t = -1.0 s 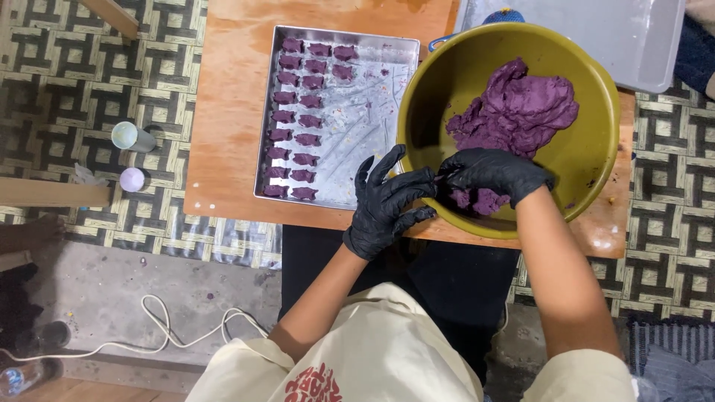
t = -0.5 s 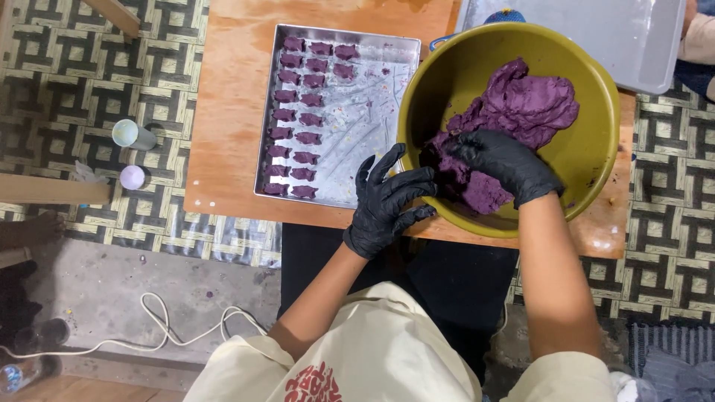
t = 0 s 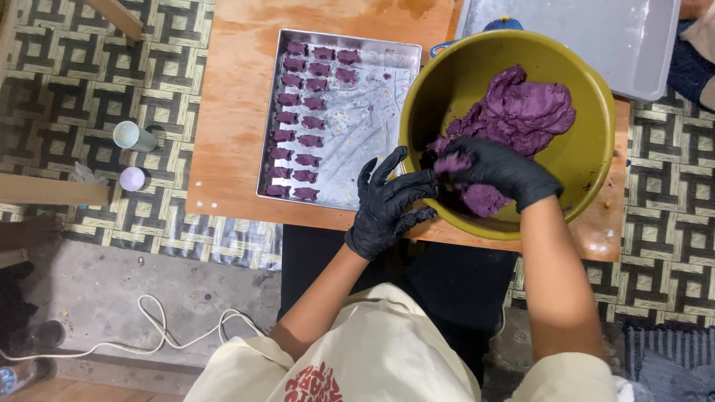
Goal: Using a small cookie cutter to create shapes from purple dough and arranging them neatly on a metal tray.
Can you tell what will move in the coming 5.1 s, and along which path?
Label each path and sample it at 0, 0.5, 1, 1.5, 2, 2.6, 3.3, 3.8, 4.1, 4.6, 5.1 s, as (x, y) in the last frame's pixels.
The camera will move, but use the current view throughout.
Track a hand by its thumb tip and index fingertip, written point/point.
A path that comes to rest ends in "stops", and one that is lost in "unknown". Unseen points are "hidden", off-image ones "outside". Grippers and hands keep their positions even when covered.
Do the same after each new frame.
small lump of purple dough: (452, 163) (517, 128) (515, 186) (511, 143) (544, 180) (535, 150) (519, 153) (542, 174) (508, 157) (540, 170) (515, 153)
right hand: (447, 185)/(439, 155) (536, 110)/(527, 106) (514, 147)/(518, 137) (532, 139)/(534, 124) (573, 168)/(561, 153) (565, 155)/(549, 137) (569, 154)/(541, 130) (577, 160)/(548, 147) (563, 152)/(532, 138) (583, 160)/(550, 136) (561, 152)/(536, 142)

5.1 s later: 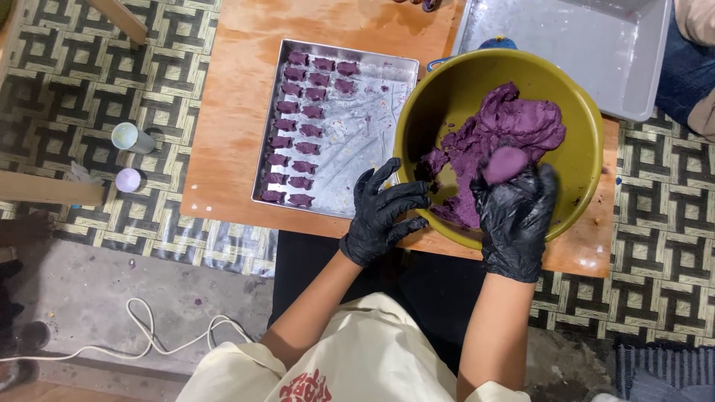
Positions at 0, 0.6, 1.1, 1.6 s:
small lump of purple dough: (505, 165) (539, 198) (522, 161) (532, 188)
right hand: (550, 165)/(526, 154) (584, 187)/(567, 182) (556, 167)/(538, 153) (560, 174)/(556, 164)

